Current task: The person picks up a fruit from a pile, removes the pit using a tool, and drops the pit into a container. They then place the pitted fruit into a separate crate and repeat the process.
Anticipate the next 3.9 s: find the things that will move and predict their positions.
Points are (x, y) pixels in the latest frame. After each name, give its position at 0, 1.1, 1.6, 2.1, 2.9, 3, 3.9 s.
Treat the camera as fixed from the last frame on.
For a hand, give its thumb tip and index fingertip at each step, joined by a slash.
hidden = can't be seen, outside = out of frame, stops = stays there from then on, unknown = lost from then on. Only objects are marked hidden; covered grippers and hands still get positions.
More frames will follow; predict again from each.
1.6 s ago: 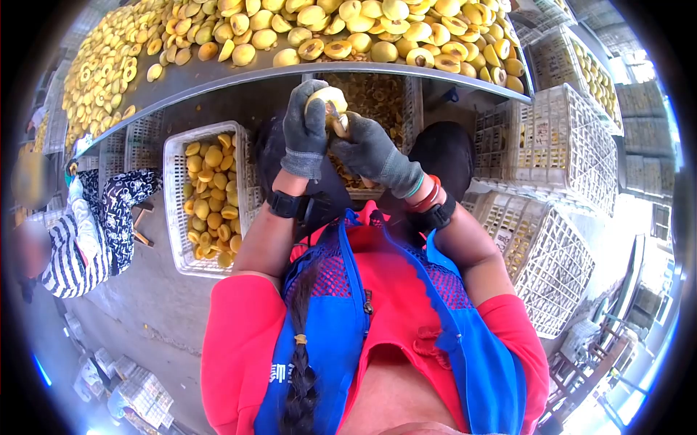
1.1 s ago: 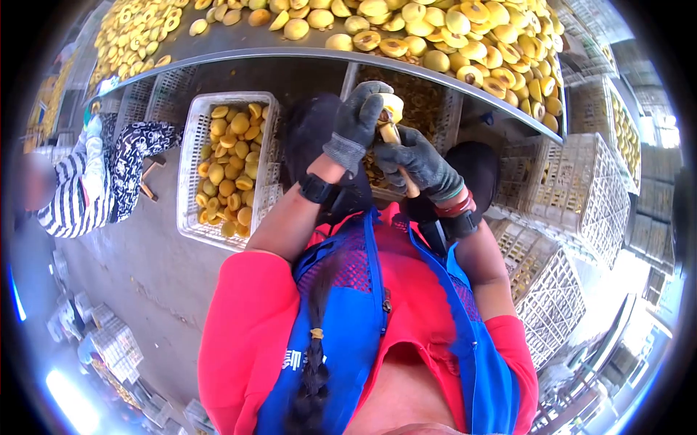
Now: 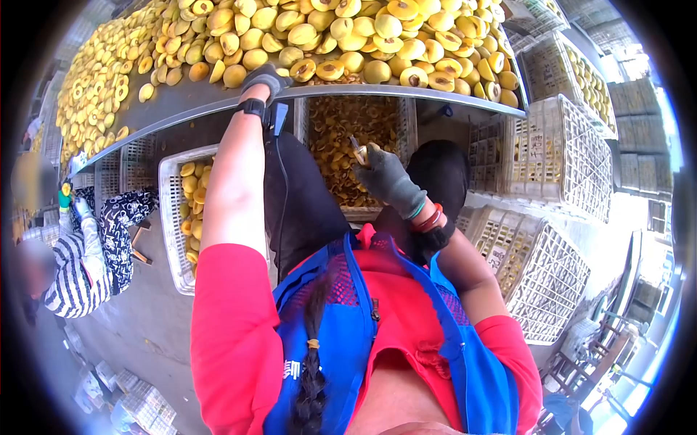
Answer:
wooden-handled pitting knife: (360, 153) (346, 154) (347, 167) (343, 171) (358, 160) (359, 159) (350, 151)
yellow peach half: (280, 74) (341, 149) (348, 149) (240, 151) hidden hidden hidden
yellow peach half: (303, 70) (303, 70) (303, 70) (303, 70) (304, 69) (305, 68) (335, 135)
left hand: (291, 81)/(274, 73) (334, 139)/(320, 120) (330, 139)/(332, 120) (226, 139)/(225, 130) (310, 70)/(289, 65) (313, 71)/(291, 62) (325, 130)/(329, 110)
right hand: (357, 166)/(365, 159) (337, 175)/(340, 158) (337, 188)/(338, 190) (336, 190)/(341, 190) (351, 173)/(356, 168) (353, 173)/(357, 170) (341, 168)/(346, 156)

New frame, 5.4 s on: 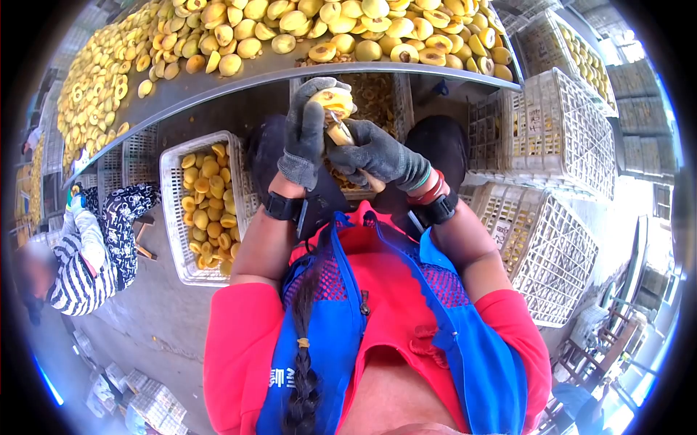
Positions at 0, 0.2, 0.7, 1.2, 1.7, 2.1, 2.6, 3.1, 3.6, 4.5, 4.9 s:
wooden-handled pitting knife: (340, 134) (338, 129) (341, 119) (345, 135) (342, 130) (366, 133) (360, 104) (341, 119) (345, 156) (359, 145) (356, 116)
yellow peach half: (332, 103) (314, 95) (321, 108) (279, 112) hidden hidden hidden hidden hidden hidden hidden
yellow peach half: (322, 51) (322, 51) (322, 51) (322, 51) (322, 51) (324, 50) (315, 65) (315, 103) (337, 132) hidden hidden
left hand: (308, 100)/(329, 82) (293, 96)/(308, 77) (329, 116)/(324, 89) (274, 103)/(281, 89) (197, 123)/(178, 121) (331, 48)/(306, 36) (320, 57)/(318, 53) (302, 103)/(313, 81) (313, 127)/(332, 109) (199, 129)/(189, 131) (287, 46)/(276, 33)
right hand: (331, 159)/(325, 154) (327, 149)/(321, 139) (326, 134)/(329, 123) (337, 156)/(337, 150) (336, 149)/(339, 143) (357, 152)/(363, 147) (352, 119)/(359, 109) (331, 139)/(334, 122) (338, 179)/(333, 167) (358, 161)/(365, 152) (354, 132)/(360, 122)

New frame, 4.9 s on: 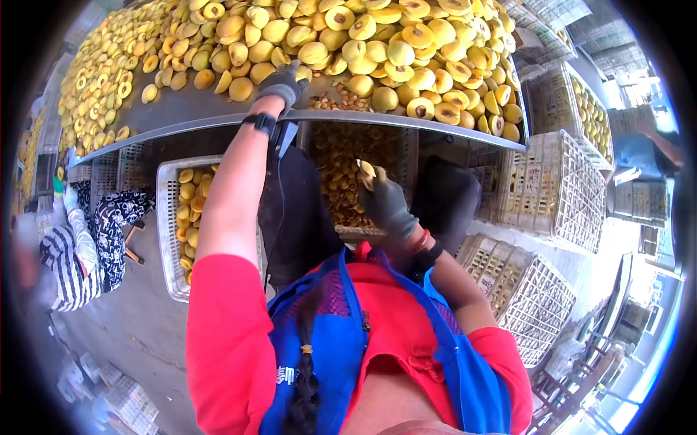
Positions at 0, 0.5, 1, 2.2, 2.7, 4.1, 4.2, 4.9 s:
wooden-handled pitting knife: (366, 173) (357, 154) (363, 163) (363, 166) (364, 172) (356, 172) (355, 171) (357, 198)
yellow peach half: (302, 74) (321, 102) (349, 147) (350, 155) (349, 158) (351, 160) (352, 162) (358, 177)
left hand: (304, 82)/(293, 64) (304, 85)/(325, 87) (330, 139)/(348, 121) (344, 173)/(347, 129) (345, 176)/(351, 133) (344, 170)/(352, 133) (343, 168)/(355, 134) (349, 172)/(361, 158)
right hand: (362, 189)/(369, 179) (353, 168)/(359, 157) (346, 176)/(361, 166) (347, 186)/(354, 165) (351, 195)/(351, 179) (349, 187)/(349, 163) (346, 186)/(345, 167) (352, 224)/(346, 222)

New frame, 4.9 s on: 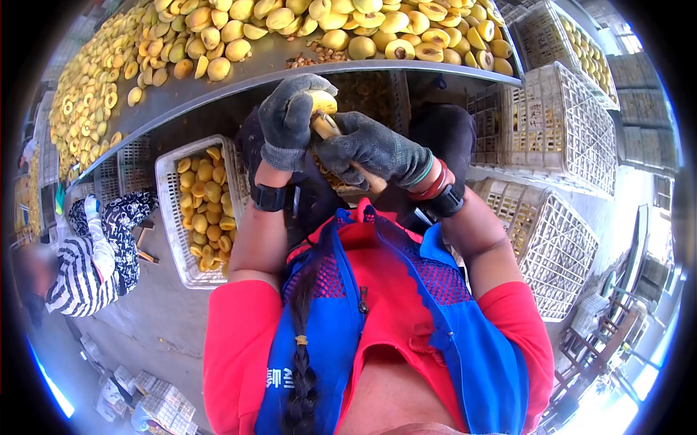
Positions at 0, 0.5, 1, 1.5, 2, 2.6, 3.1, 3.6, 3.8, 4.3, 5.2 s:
wooden-handled pitting knife: (326, 127) (324, 125) (324, 125) (331, 121) (331, 122) (336, 118) (346, 128) (331, 138) (324, 136) (320, 142) (324, 122)
yellow peach half: (321, 103) (322, 99) (318, 100) (325, 90) (324, 90) (248, 97) hidden hidden hidden hidden hidden
peach pit with yellow flesh: hidden hidden hidden hidden hidden (325, 98) (339, 114) (323, 124) (316, 124) hidden hidden
left hand: (304, 94)/(325, 88) (303, 81)/(323, 88) (293, 94)/(319, 85) (338, 81)/(335, 75) (284, 75)/(330, 75) (215, 95)/(241, 75) (219, 199)/(213, 197) (230, 206)/(219, 211) (206, 170)/(197, 169) (298, 92)/(294, 95) (212, 54)/(201, 53)
right hand: (324, 155)/(320, 155) (319, 147)/(322, 131) (317, 150)/(319, 151) (324, 145)/(322, 144) (324, 140)/(328, 150) (333, 138)/(330, 135) (337, 140)/(341, 134) (326, 152)/(331, 138) (321, 150)/(327, 133) (320, 158)/(325, 142) (324, 131)/(326, 119)

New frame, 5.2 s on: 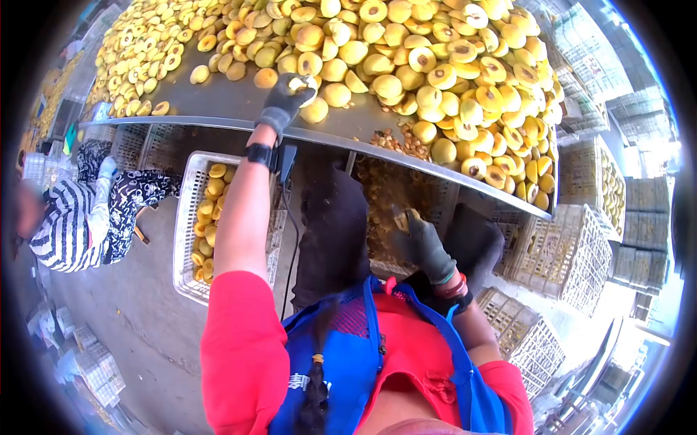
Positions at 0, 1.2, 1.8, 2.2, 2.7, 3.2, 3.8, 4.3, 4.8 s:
wooden-handled pitting knife: (401, 221) (401, 224) (394, 236) (399, 253) (406, 225) (398, 228) (399, 224) (409, 215) (425, 227)
yellow peach half: (302, 87) (384, 210) (392, 216) (400, 227) (272, 174) (253, 199) hidden hidden hidden
yellow peach half: (315, 110) (315, 110) (315, 110) (315, 110) (315, 110) (315, 110) (316, 107) (363, 153) (410, 205)
left hand: (313, 89)/(300, 79) (369, 193)/(384, 182) (385, 216)/(392, 189) (403, 223)/(414, 207) (243, 168)/(275, 161) (263, 199)/(248, 192) (327, 114)/(316, 92) (341, 130)/(375, 134) (390, 185)/(414, 177)
right hand: (398, 230)/(403, 219) (391, 234)/(404, 216) (377, 255)/(375, 243) (391, 270)/(392, 266) (395, 237)/(400, 230) (391, 236)/(399, 228) (392, 236)/(401, 228) (399, 228)/(408, 213) (407, 238)/(422, 222)

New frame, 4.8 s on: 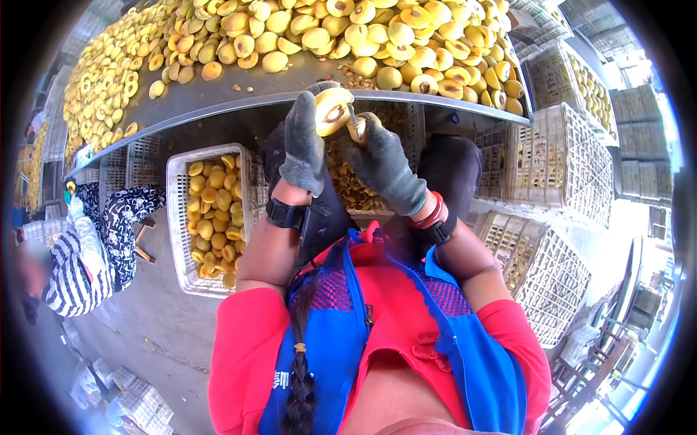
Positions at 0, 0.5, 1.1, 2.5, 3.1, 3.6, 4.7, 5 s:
wooden-handled pitting knife: (356, 128) (353, 130) (344, 145) (361, 162) (349, 155) (354, 150) (335, 122) (346, 124)
orange-yellow peach half: (211, 71) (211, 71) (211, 71) (211, 71) (211, 71) (212, 67) (308, 102) (323, 106)
left hand: (298, 94)/(332, 88) (309, 98)/(331, 89) (294, 101)/(335, 105) (216, 174)/(208, 180) (224, 168)/(214, 165) (223, 70)/(204, 66) (296, 109)/(302, 74) (307, 114)/(320, 79)
right hand: (341, 144)/(351, 125) (337, 147)/(344, 124) (340, 170)/(329, 154) (355, 172)/(362, 165) (345, 162)/(350, 151) (349, 160)/(354, 150) (321, 143)/(323, 131) (331, 140)/(336, 126)

